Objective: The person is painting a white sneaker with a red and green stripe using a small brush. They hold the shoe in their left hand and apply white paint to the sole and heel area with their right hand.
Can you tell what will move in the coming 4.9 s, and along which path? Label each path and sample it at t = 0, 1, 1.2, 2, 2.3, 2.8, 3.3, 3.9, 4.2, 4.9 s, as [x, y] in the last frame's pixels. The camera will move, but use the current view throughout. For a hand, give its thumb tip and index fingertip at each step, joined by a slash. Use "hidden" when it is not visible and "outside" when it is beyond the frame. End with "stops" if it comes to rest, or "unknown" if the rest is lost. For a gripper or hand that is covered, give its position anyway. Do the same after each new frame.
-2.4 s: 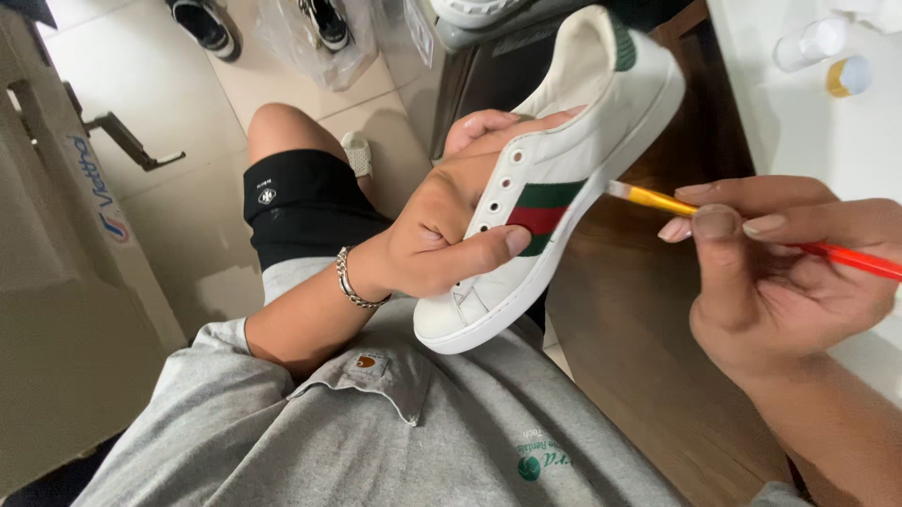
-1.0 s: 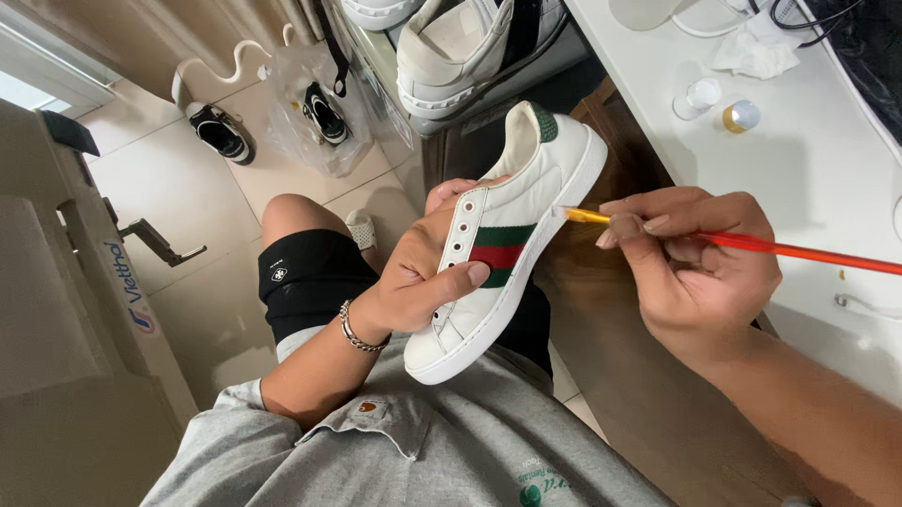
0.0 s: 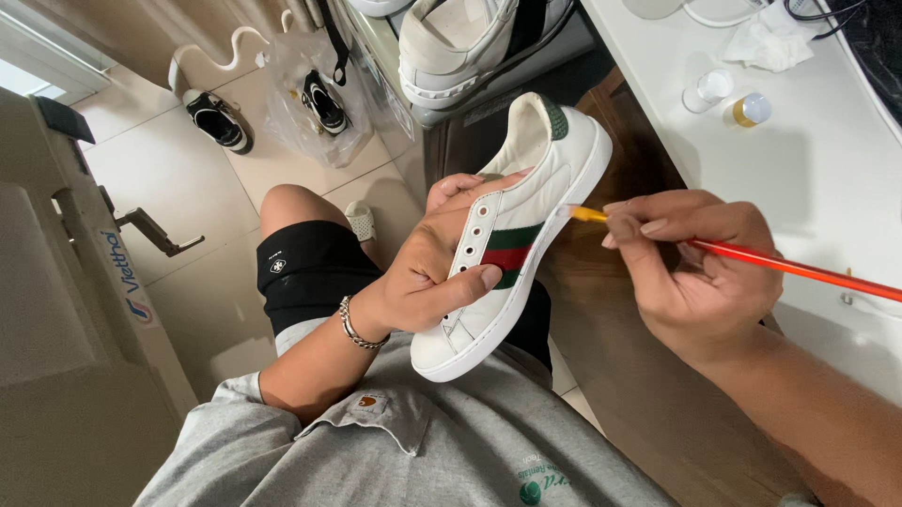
white sneaker with green and red stripe: [519, 239] [513, 240] [515, 240] [513, 240] [508, 239] [508, 237] stops
red-handled paintbrush: [733, 251] [737, 265] [760, 244] [750, 249] [748, 257] [737, 259] outside [899, 84] outside [741, 248]
left hand: [496, 271]/[525, 209] [495, 270]/[528, 225] [495, 272]/[521, 230] [493, 271]/[522, 210] [488, 267]/[477, 278] [480, 261]/[437, 283] [469, 242]/[415, 266] [474, 245]/[422, 275] [474, 239]/[423, 277] [468, 251]/[419, 287]
right hand: [618, 214]/[661, 230] [612, 226]/[649, 238] [642, 199]/[686, 216] [640, 210]/[680, 229] [632, 221]/[670, 239] [617, 230]/[652, 238] [878, 54]/[900, 82] [830, 49]/[863, 74] [862, 52]/[880, 78] [639, 213]/[678, 239]

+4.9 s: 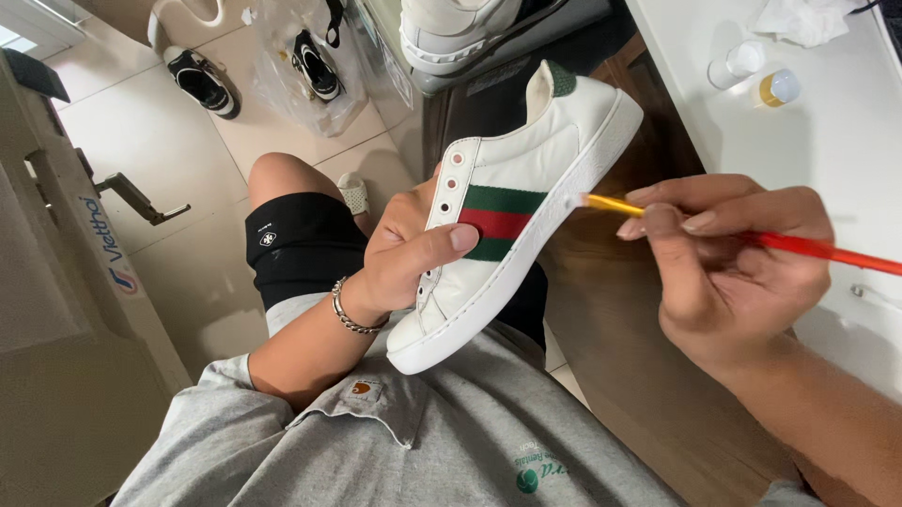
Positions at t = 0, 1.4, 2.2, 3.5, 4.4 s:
red-handled paintbrush: [768, 239] [750, 268] [766, 256] [777, 237] outside
left hand: [476, 233]/[421, 269] [479, 240]/[417, 262] [475, 243]/[417, 262] [475, 236]/[414, 254] [469, 228]/[410, 246]
right hand: [659, 197]/[701, 227] [631, 238]/[671, 248] [650, 201]/[700, 225] [669, 181]/[704, 218] [886, 41]/outside

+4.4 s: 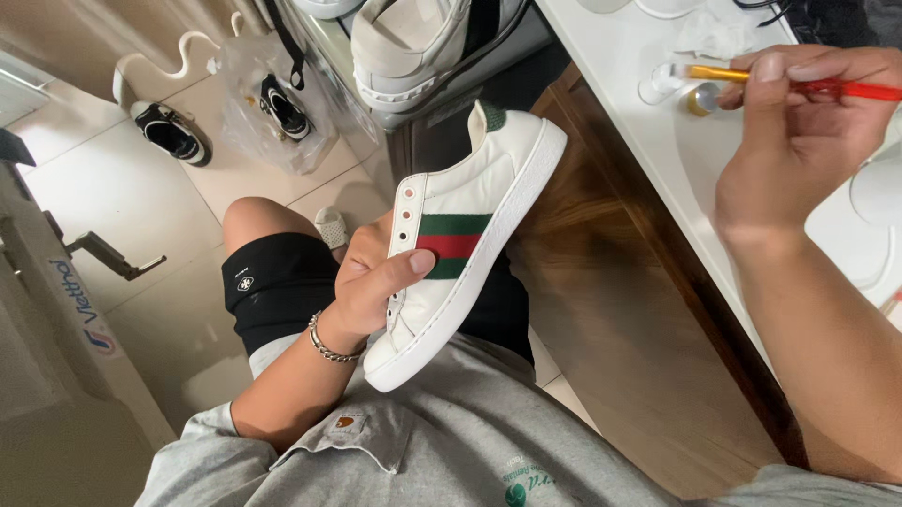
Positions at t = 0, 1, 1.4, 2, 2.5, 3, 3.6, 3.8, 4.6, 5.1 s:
red-handled paintbrush: [839, 87] [741, 169] [715, 205] [734, 200] [707, 233] [723, 219] [710, 243] [721, 221] stops
left hand: [430, 256]/[376, 278] [427, 256]/[374, 285] [423, 265]/[370, 288] [421, 267]/[367, 289] [419, 268]/[364, 290] [422, 267]/[366, 283] [425, 265]/[372, 294] [428, 268]/[380, 300] [435, 271]/[385, 300] [437, 275]/[391, 311]
right hand: [775, 56]/[812, 71] [670, 155]/[732, 163] [625, 182]/[680, 192] [649, 166]/[698, 184] [612, 206]/[660, 219] [622, 189]/[656, 194] [604, 217]/[646, 227] [609, 190]/[657, 204] [619, 187]/[661, 202] [604, 184]/[645, 205]

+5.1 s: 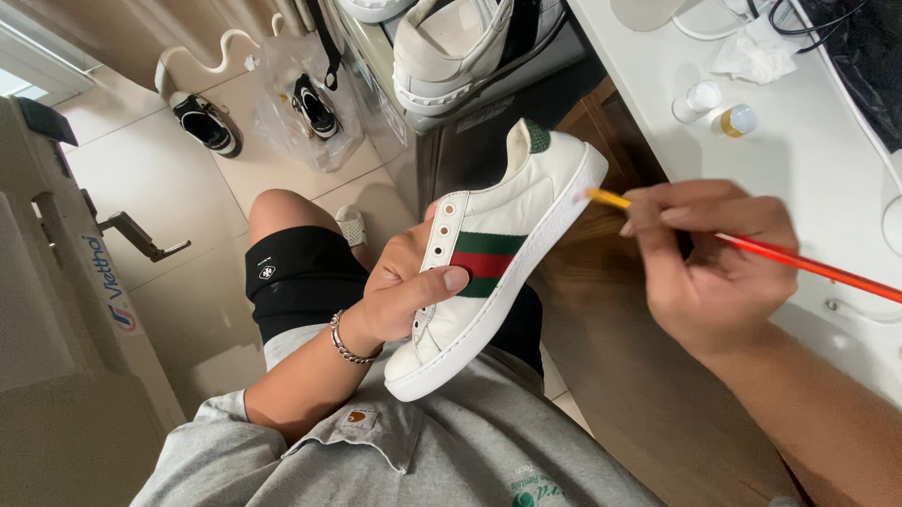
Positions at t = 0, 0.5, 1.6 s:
right hand: [636, 196]/[677, 219] [636, 216]/[675, 228] [634, 213]/[671, 221]

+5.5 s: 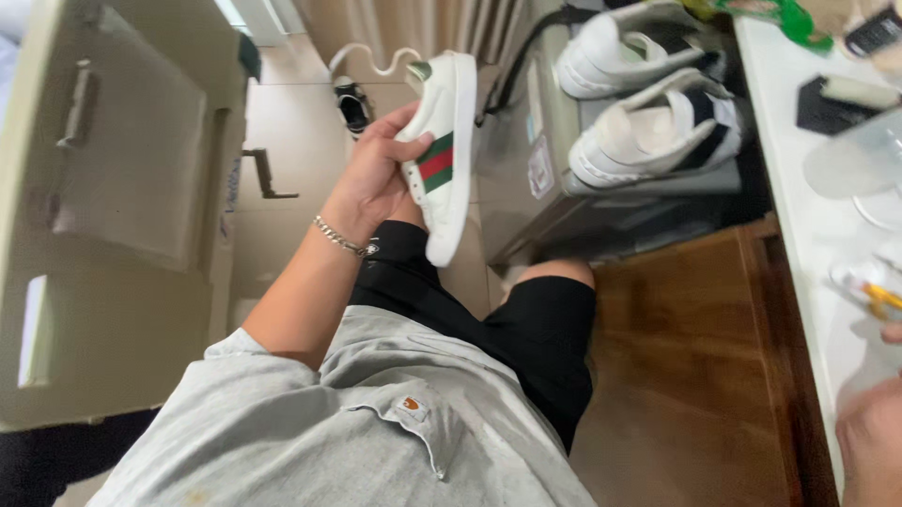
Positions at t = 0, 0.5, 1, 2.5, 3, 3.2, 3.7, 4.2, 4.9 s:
white sneaker with green and red stripe: [443, 152] [433, 130] [440, 143] [609, 276] [638, 286] [636, 288] [637, 296] stops
red-handled paintbrush: hidden outside outside [881, 431] outside outside [901, 451] outside [887, 459]
left hand: [433, 142]/[437, 103] [427, 125]/[419, 85] [424, 134]/[423, 133] [659, 241]/[614, 244] [693, 257]/[645, 259] [686, 258]/[667, 266] [683, 265]/[660, 276] [680, 268]/[656, 279] [677, 272]/[654, 282]

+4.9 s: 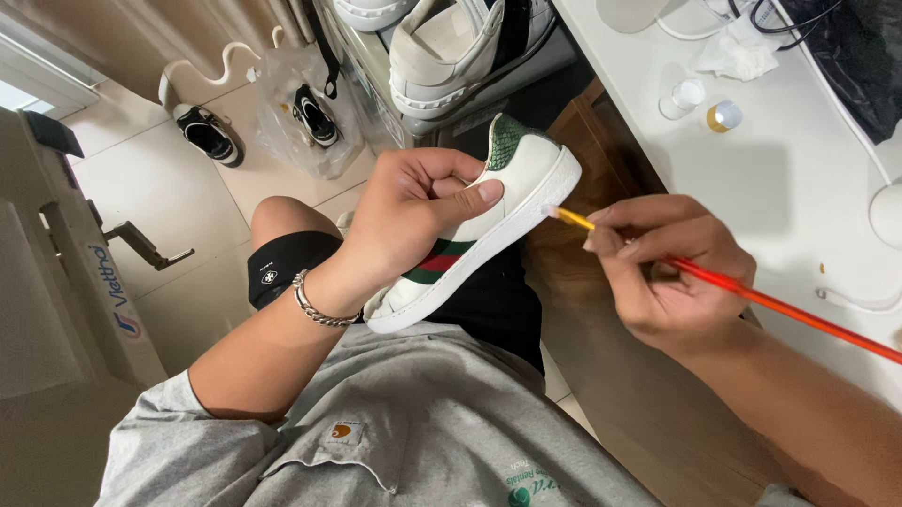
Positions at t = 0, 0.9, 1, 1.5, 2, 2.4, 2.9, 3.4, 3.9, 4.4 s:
white sneaker with green and red stripe: [475, 231] [489, 225] [491, 220] [520, 215] [526, 218] [519, 209] [518, 218] stops
red-handled paintbrush: [722, 282] [879, 181] outside outside outside [833, 210] [796, 241] [762, 279] stops
left hand: [500, 186]/[487, 206] [503, 188]/[500, 195] [504, 189]/[491, 195] [539, 175]/[522, 190] [551, 164]/[534, 188] [550, 148]/[521, 172] [557, 155]/[521, 183] [552, 156]/[514, 185] [549, 160]/[515, 186] [546, 166]/[518, 189]
right hand: [601, 225]/[638, 248] [776, 119]/[813, 147] [827, 76]/[863, 103] [790, 63]/[823, 81] [803, 63]/[835, 80] [708, 168]/[754, 179] [679, 188]/[712, 213] [633, 225]/[670, 245] [636, 218]/[670, 240] [634, 224]/[667, 250]

